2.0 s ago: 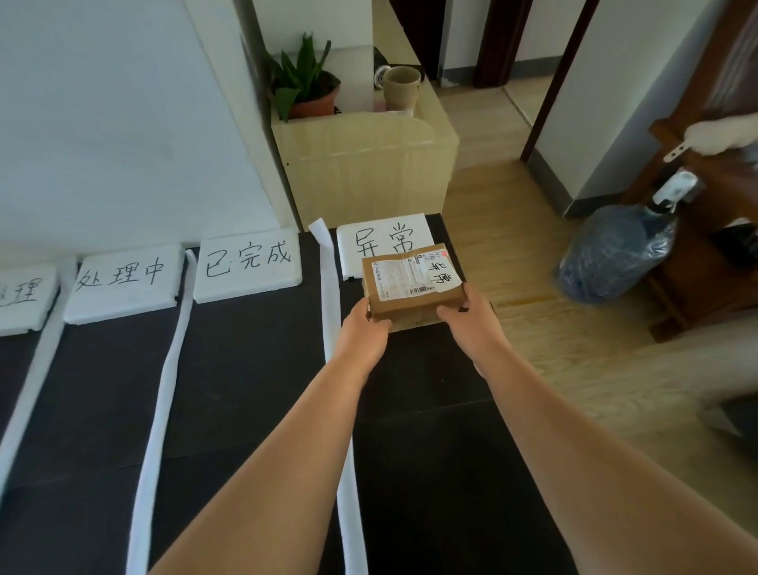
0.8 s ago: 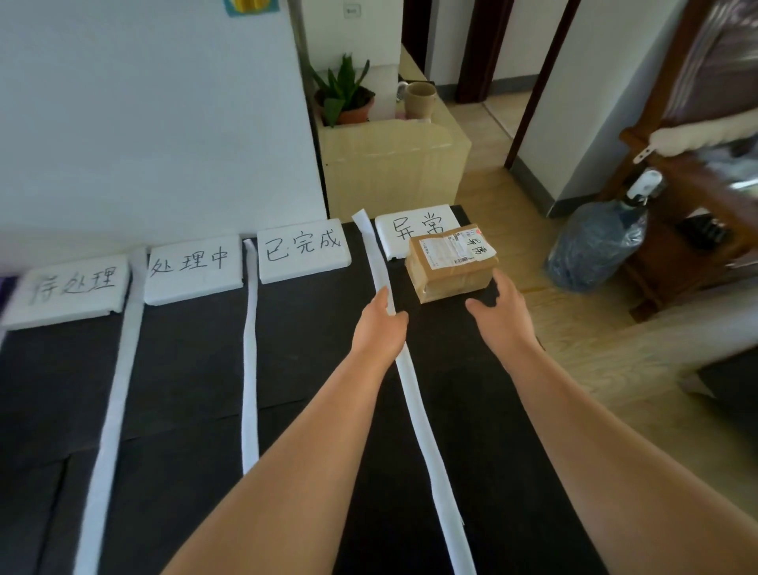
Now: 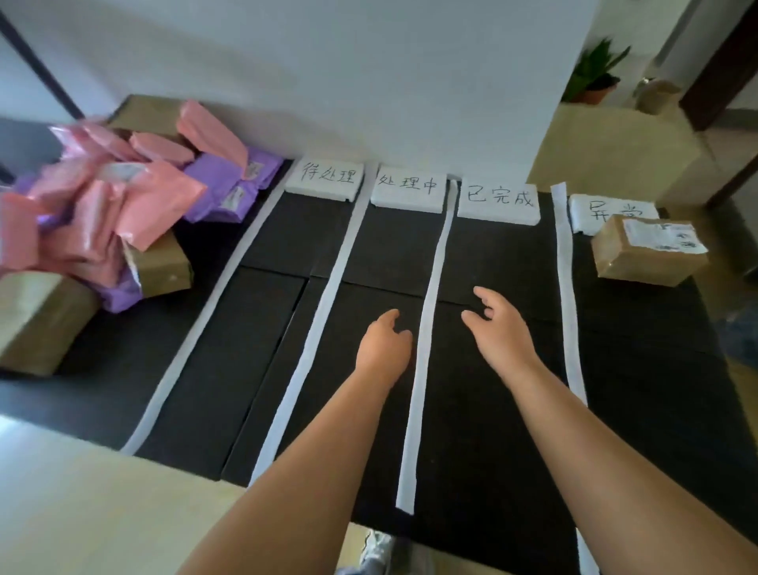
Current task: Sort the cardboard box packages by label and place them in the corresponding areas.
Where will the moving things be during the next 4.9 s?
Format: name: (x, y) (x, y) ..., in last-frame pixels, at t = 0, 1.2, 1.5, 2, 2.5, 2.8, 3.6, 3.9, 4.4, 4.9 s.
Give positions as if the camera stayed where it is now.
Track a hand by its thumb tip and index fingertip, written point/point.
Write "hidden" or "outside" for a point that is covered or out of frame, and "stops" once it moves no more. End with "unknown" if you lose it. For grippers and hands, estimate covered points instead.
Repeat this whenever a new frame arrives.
long cardboard box with yellowish label: (41, 320) (41, 320) (41, 320) (48, 321) (49, 330) (24, 350) (68, 343) (79, 369) (79, 390) (91, 363)
left hand: (403, 330)/(391, 303) outside outside outside outside outside outside outside (2, 356)/(31, 320) (5, 352)/outside
right hand: (466, 309)/(478, 283) (44, 379)/(72, 349) outside/(35, 330) (2, 336)/(48, 320) outside/(36, 343) outside outside/(45, 336) (21, 366)/(61, 348) (19, 394)/(58, 354) (27, 380)/(87, 372)

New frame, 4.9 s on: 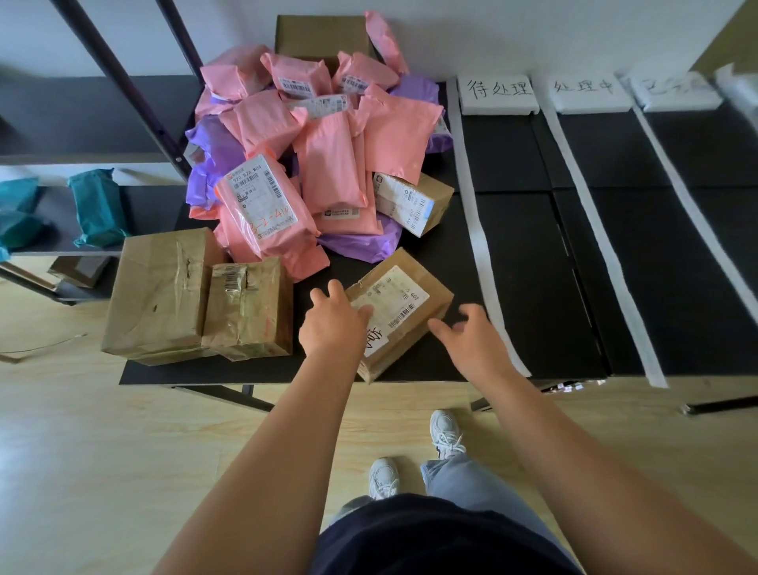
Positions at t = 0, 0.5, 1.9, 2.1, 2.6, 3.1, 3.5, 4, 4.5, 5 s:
long cardboard box with yellowish label: (391, 312) (391, 322) outside outside outside outside outside outside outside outside
left hand: (366, 304)/(334, 293) (376, 324)/(352, 314) outside outside unknown
right hand: (429, 320)/(456, 305) (410, 336)/(415, 320) outside outside outside unknown

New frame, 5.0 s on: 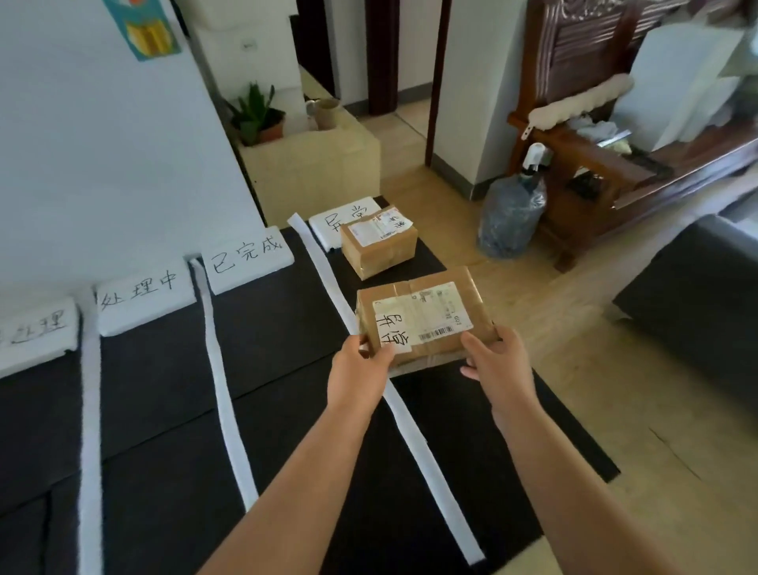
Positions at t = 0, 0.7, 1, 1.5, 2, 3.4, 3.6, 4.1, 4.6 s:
long cardboard box with yellowish label: (425, 320) (391, 284) (387, 280) (389, 260) stops
left hand: (394, 342)/(377, 333) (381, 290)/(380, 280) (379, 284)/(376, 278) (361, 303)/(328, 291) (130, 562)/(68, 531) outside outside outside outside
right hand: (464, 334)/(484, 322) (434, 272)/(436, 266) (427, 270)/(432, 260) (421, 274)/(427, 256) (211, 464)/(216, 406) outside outside outside outside

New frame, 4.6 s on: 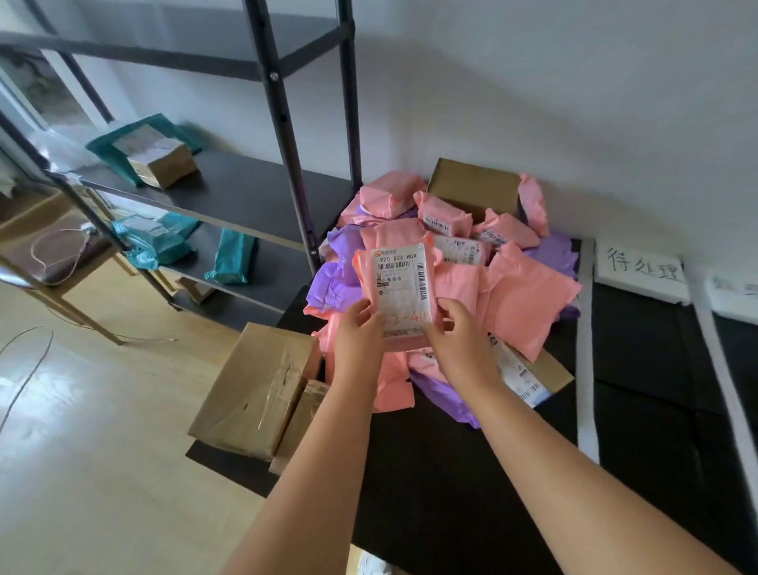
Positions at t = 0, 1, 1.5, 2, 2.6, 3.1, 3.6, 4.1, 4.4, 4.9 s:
pink mailer with shipping label: (400, 290) outside outside outside outside outside outside outside outside (687, 352)
left hand: (380, 312)/(376, 296) outside outside outside outside outside outside outside outside (672, 355)/(660, 344)
right hand: (427, 317)/(428, 300) outside outside outside outside outside outside outside outside outside

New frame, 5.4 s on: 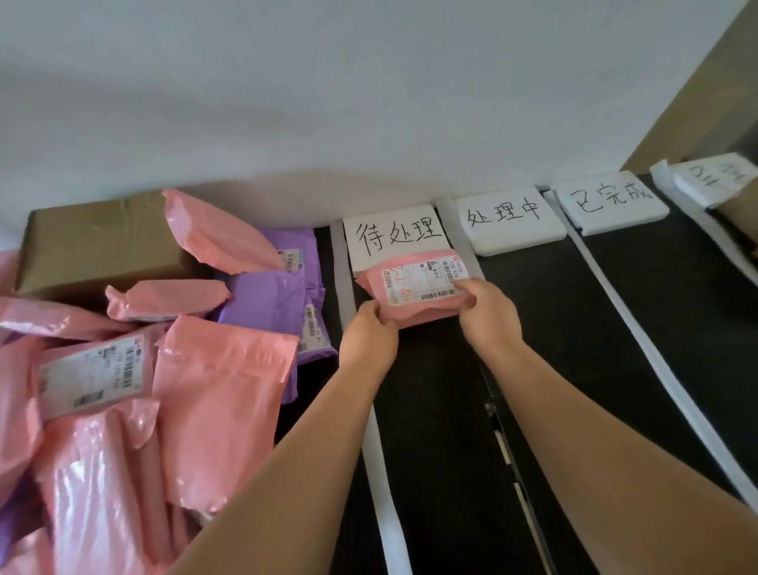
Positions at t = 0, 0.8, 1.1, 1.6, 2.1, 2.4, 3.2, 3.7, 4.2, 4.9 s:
left hand: (389, 314)/(383, 300) (350, 485)/(355, 420) outside outside outside outside outside unknown
right hand: (466, 297)/(456, 280) (448, 418)/(428, 369) outside/(314, 568) outside outside outside outside unknown

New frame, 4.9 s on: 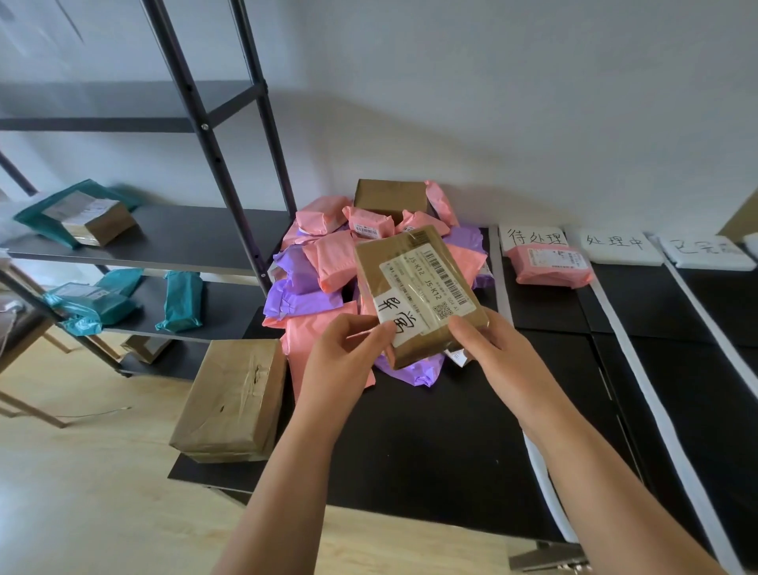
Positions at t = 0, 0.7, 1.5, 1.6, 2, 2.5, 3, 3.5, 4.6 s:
taped cardboard box with red print: (419, 296) (422, 318) (404, 303) (406, 308) (408, 306) (483, 361) outside outside outside
left hand: (391, 325)/(385, 325) (372, 306)/(368, 306) (340, 286)/(362, 312) (336, 288)/(349, 331) (334, 293)/(357, 328) (424, 353)/(420, 359) (727, 463)/(719, 459) outside outside
right hand: (449, 316)/(444, 305) (469, 326)/(479, 285) (443, 336)/(459, 283) (451, 324)/(458, 286) (453, 335)/(464, 289) (526, 414)/(535, 370) outside outside outside

